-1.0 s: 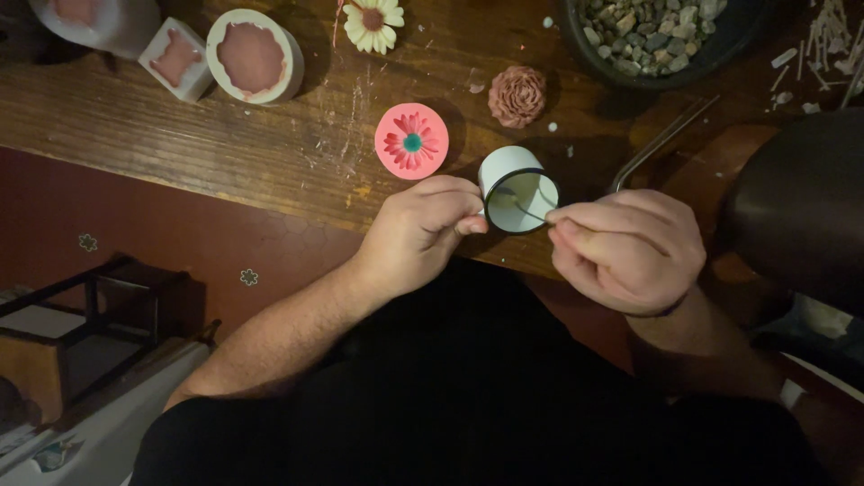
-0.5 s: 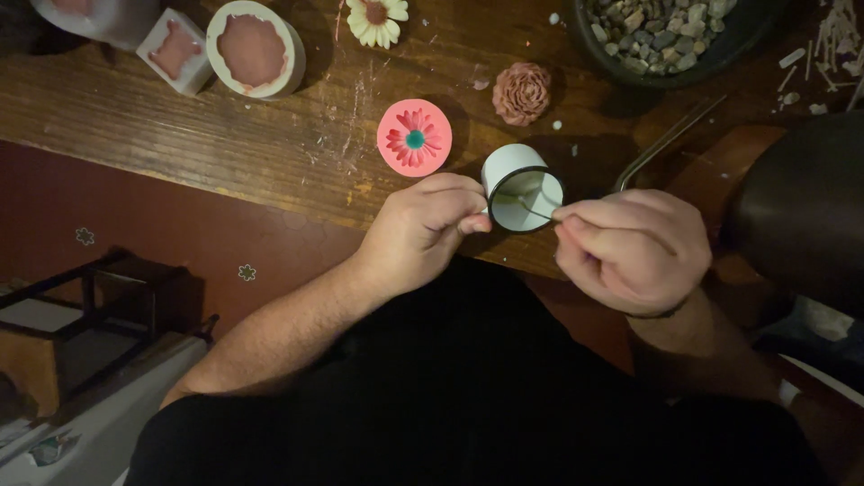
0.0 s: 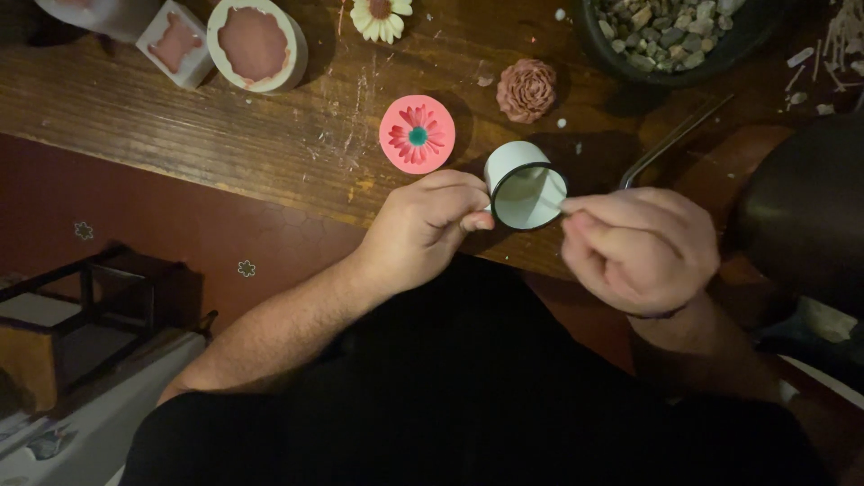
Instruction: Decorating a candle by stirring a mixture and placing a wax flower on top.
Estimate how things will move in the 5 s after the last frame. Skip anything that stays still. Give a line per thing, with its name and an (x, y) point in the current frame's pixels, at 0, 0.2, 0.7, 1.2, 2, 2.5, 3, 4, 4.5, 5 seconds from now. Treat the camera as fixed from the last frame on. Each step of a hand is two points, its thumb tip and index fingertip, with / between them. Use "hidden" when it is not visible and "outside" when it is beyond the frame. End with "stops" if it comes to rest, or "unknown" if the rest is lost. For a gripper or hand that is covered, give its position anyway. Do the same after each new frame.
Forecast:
small metal spoon: (551, 201) (557, 198) (531, 205) (541, 195) (546, 195) (534, 204) (540, 206) (540, 194) (546, 193) (541, 198)
right hand: (570, 210)/(575, 224) (581, 206)/(585, 219) (554, 199)/(558, 206) (555, 196)/(551, 198) (562, 200)/(550, 204) (565, 193)/(557, 196) (575, 193)/(565, 196) (572, 187)/(562, 190) (577, 191)/(568, 192) (568, 194)/(562, 196)

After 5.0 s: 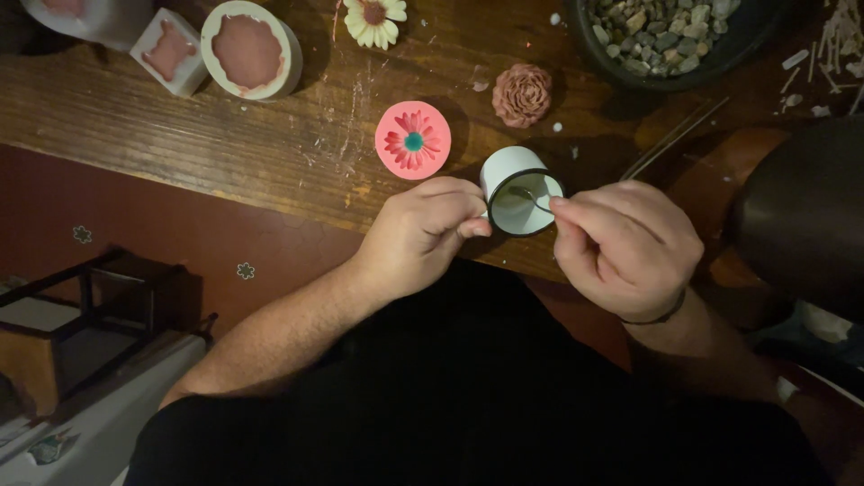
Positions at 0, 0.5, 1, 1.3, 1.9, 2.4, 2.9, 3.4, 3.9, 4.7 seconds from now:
left hand: (488, 222)/(488, 218) (491, 228)/(489, 220) (491, 232)/(491, 223) (495, 235)/(490, 230) (495, 239)/(489, 234) (494, 238)/(489, 234) stops
right hand: (564, 200)/(557, 202) (563, 200)/(551, 200) (561, 210)/(545, 219) (565, 212)/(550, 222) (568, 220)/(549, 217) (569, 211)/(549, 217) (565, 211)/(547, 216) (559, 212)/(539, 220) (561, 215)/(542, 221) (568, 204)/(544, 214)

